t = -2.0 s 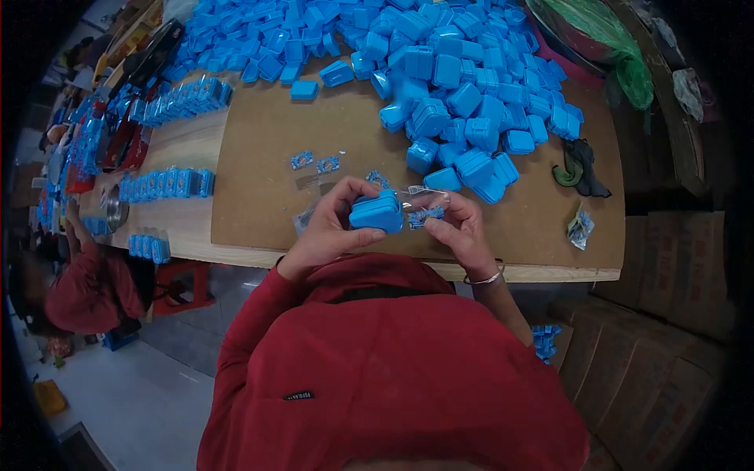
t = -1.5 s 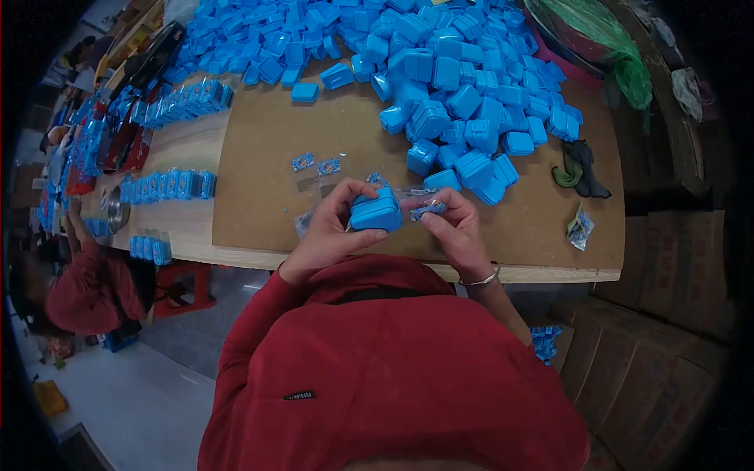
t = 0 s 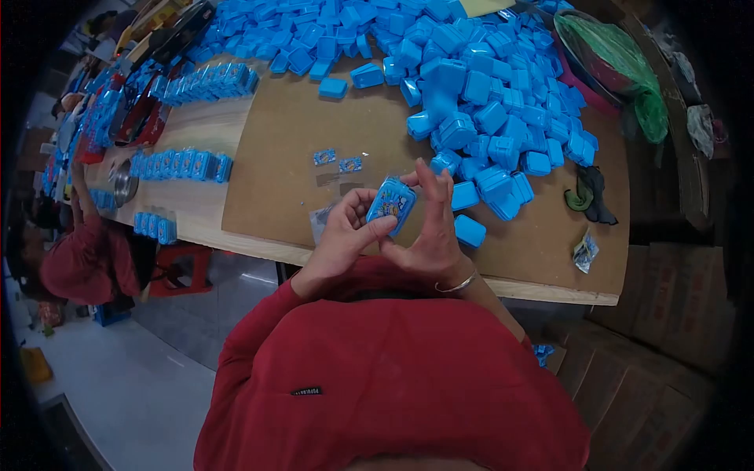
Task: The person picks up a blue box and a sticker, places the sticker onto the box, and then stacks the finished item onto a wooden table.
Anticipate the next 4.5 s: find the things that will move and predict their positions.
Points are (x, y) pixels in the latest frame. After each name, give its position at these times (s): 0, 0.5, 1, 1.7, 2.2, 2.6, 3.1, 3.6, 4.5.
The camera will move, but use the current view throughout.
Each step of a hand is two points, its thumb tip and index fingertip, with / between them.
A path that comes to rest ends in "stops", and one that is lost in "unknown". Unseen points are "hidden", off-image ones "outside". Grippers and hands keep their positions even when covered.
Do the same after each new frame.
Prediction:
blue plastic box: (390, 207) (265, 207) (195, 222) (167, 230) (174, 232) stops
blue plastic box: (469, 231) (469, 231) (469, 231) (469, 231) (469, 231) (469, 231) (433, 227) (420, 229) (420, 224)
clear printed sticker sleeve: (391, 205) (265, 206) (195, 222) (167, 230) (174, 232) stops
clear printed sticker sleeve: (351, 168) (351, 168) (344, 167) (347, 166) (361, 178) (435, 233) (484, 235) (437, 220) (458, 226)
left hand: (390, 219)/(385, 197) (264, 212)/(264, 210) (204, 228)/(189, 223) (179, 229)/(160, 228) (354, 190)/(354, 183) (427, 238)/(419, 236) (423, 239)/(434, 224) (417, 215)/(418, 212) (418, 233)/(413, 213)
right hand: (384, 234)/(418, 162) (379, 191)/(378, 176) (357, 166)/(362, 159) (356, 164)/(358, 155) (364, 177)/(368, 162) (450, 239)/(450, 235) (498, 241)/(497, 239) (454, 228)/(453, 222) (449, 237)/(446, 225)

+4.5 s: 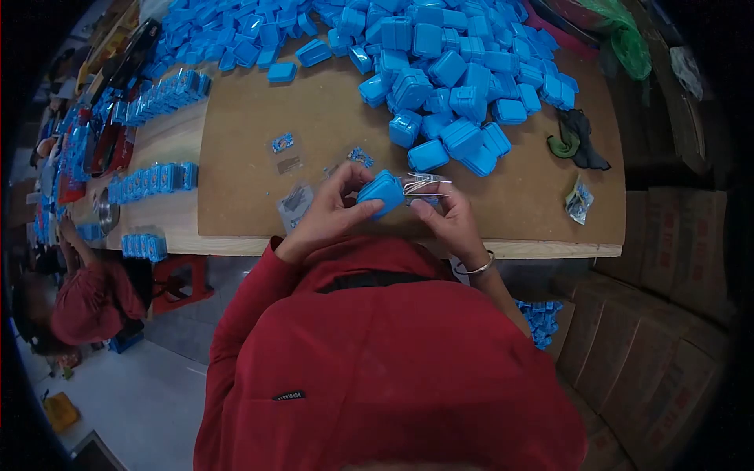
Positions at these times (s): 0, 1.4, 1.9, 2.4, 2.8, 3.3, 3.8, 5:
blue plastic box: (381, 194) (365, 190) (366, 193) (364, 189) (363, 198) (364, 192) (306, 189) (160, 250)
clear printed sticker sleeve: (424, 190) (409, 183) (400, 182) (383, 171) (368, 172) (366, 186) (305, 189) (160, 250)
left hand: (379, 204)/(372, 183) (367, 212)/(362, 171) (368, 218)/(365, 165) (362, 202)/(361, 154) (368, 187)/(371, 183) (368, 197)/(363, 167) (303, 192)/(298, 176) (172, 244)/(142, 259)
right hand: (415, 203)/(411, 191) (402, 201)/(396, 193) (399, 202)/(395, 191) (377, 209)/(398, 132) (369, 225)/(377, 136) (365, 221)/(376, 133) (359, 221)/(362, 143) (363, 156)/(370, 153)

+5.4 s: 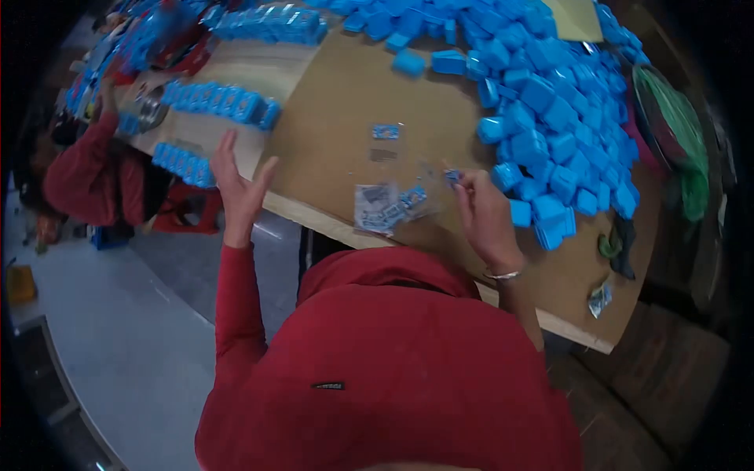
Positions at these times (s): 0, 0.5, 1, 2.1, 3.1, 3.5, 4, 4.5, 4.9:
blue plastic box: (518, 213) (518, 213) (518, 213) (474, 236) (488, 239) (502, 228) (501, 237) (461, 216) (283, 167)
clear printed sticker sleeve: (450, 178) (499, 226) (518, 250) (500, 252) (519, 243) (516, 228) (507, 236) (465, 216) (283, 167)
left hand: (275, 162)/(235, 130) (484, 225)/(481, 226) (506, 235)/(494, 234) (467, 250)/(464, 222) (485, 258)/(500, 216) (498, 243)/(504, 201) (504, 249)/(501, 227) (459, 228)/(458, 209) (283, 172)/(274, 167)
right hand: (460, 190)/(466, 186) (499, 235)/(501, 228) (525, 267)/(529, 261) (496, 264)/(499, 254) (506, 251)/(510, 240) (480, 243)/(551, 206) (480, 251)/(552, 211) (462, 251)/(518, 201) (411, 147)/(420, 140)

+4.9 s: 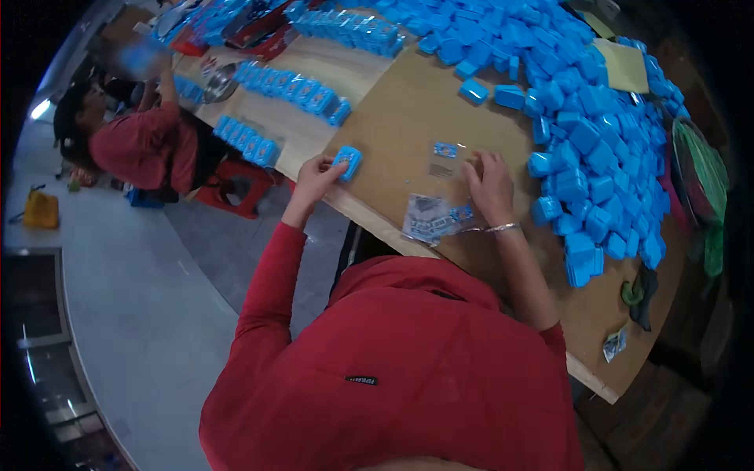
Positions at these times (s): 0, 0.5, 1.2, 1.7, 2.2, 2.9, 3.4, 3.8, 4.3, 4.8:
blue plastic box: (346, 162) (283, 163) stops
blue plastic box: (547, 210) (547, 210) (547, 210) (547, 210) (508, 217) (513, 217) (511, 214) (513, 221) (520, 229) (522, 223)
clear printed sticker sleeve: (346, 162) (284, 163) (277, 163) stops
clear printed sticker sleeve: (444, 154) (441, 153) (485, 189) (553, 256) (546, 246) (545, 249) (544, 244) (549, 241) (543, 236) (534, 224)
left hand: (346, 166)/(336, 161) (286, 172)/(276, 162) (467, 191)/(470, 186) (545, 240)/(547, 225) (512, 205)/(500, 198) (522, 223)/(526, 205) (519, 214)/(515, 195) (518, 223)/(516, 207) (525, 234)/(521, 211) (539, 225)/(534, 198)
right hand: (467, 167)/(476, 163) (450, 157)/(457, 155) (485, 195)/(493, 188) (557, 263)/(560, 264) (552, 252)/(559, 251) (538, 257)/(539, 247) (532, 251)/(539, 237) (543, 246)/(543, 237) (539, 246)/(552, 233) (504, 237)/(573, 204)

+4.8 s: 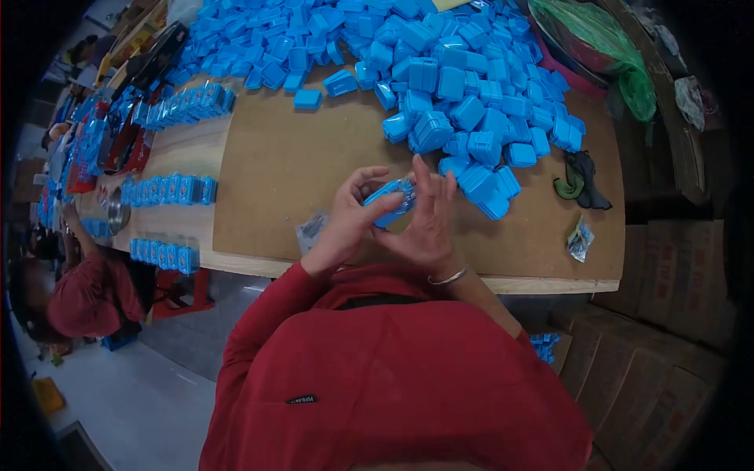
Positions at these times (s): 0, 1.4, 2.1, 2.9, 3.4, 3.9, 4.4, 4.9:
blue plastic box: (389, 201) (250, 231) (195, 260) stops
blue plastic box: (477, 183) (477, 183) (477, 183) (477, 183) (477, 183) (425, 187) (369, 206) (378, 212)
clear printed sticker sleeve: (397, 197) (250, 231) (195, 260) stops
clear printed sticker sleeve: hidden (336, 222) (335, 226) (385, 200) (481, 224) (469, 222) (387, 208) (409, 209)
left hand: (399, 197)/(388, 171) (259, 244)/(239, 237) (205, 267)/(188, 265) (371, 205)/(368, 209) (468, 207)/(461, 196) (422, 210)/(412, 179) (375, 226)/(376, 203) (375, 218)/(364, 202)
right hand: (377, 226)/(417, 157) (339, 220)/(337, 183) (337, 217)/(341, 203) (396, 204)/(398, 199) (500, 229)/(498, 228) (475, 228)/(475, 230) (405, 208)/(406, 204) (412, 218)/(413, 213)

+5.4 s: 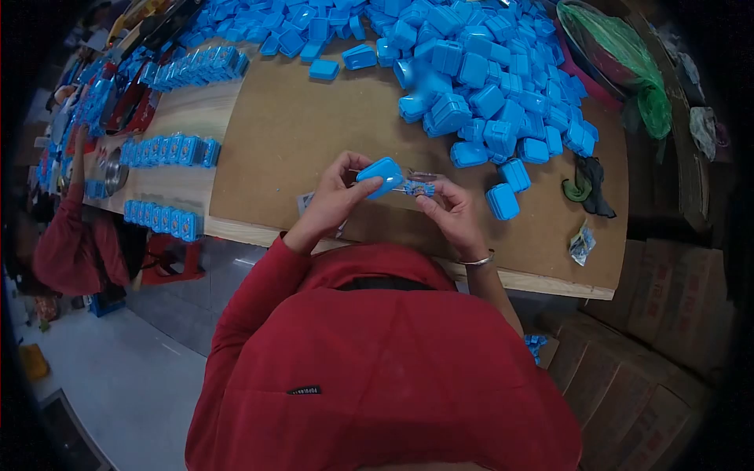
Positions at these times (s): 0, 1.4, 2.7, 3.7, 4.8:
blue plastic box: (379, 178) (401, 188) (202, 237) (196, 228) (194, 227)
clear printed sticker sleeve: (416, 187) (406, 185) (203, 235) (198, 227) (196, 226)
left hand: (380, 181)/(371, 166) (398, 194)/(399, 185) (177, 248)/(180, 246) (176, 227)/(171, 230) (176, 234)/(181, 236)
right hand: (419, 200)/(416, 188) (391, 212)/(439, 143) (210, 248)/(191, 217) (196, 240)/(185, 211) (194, 242)/(182, 210)

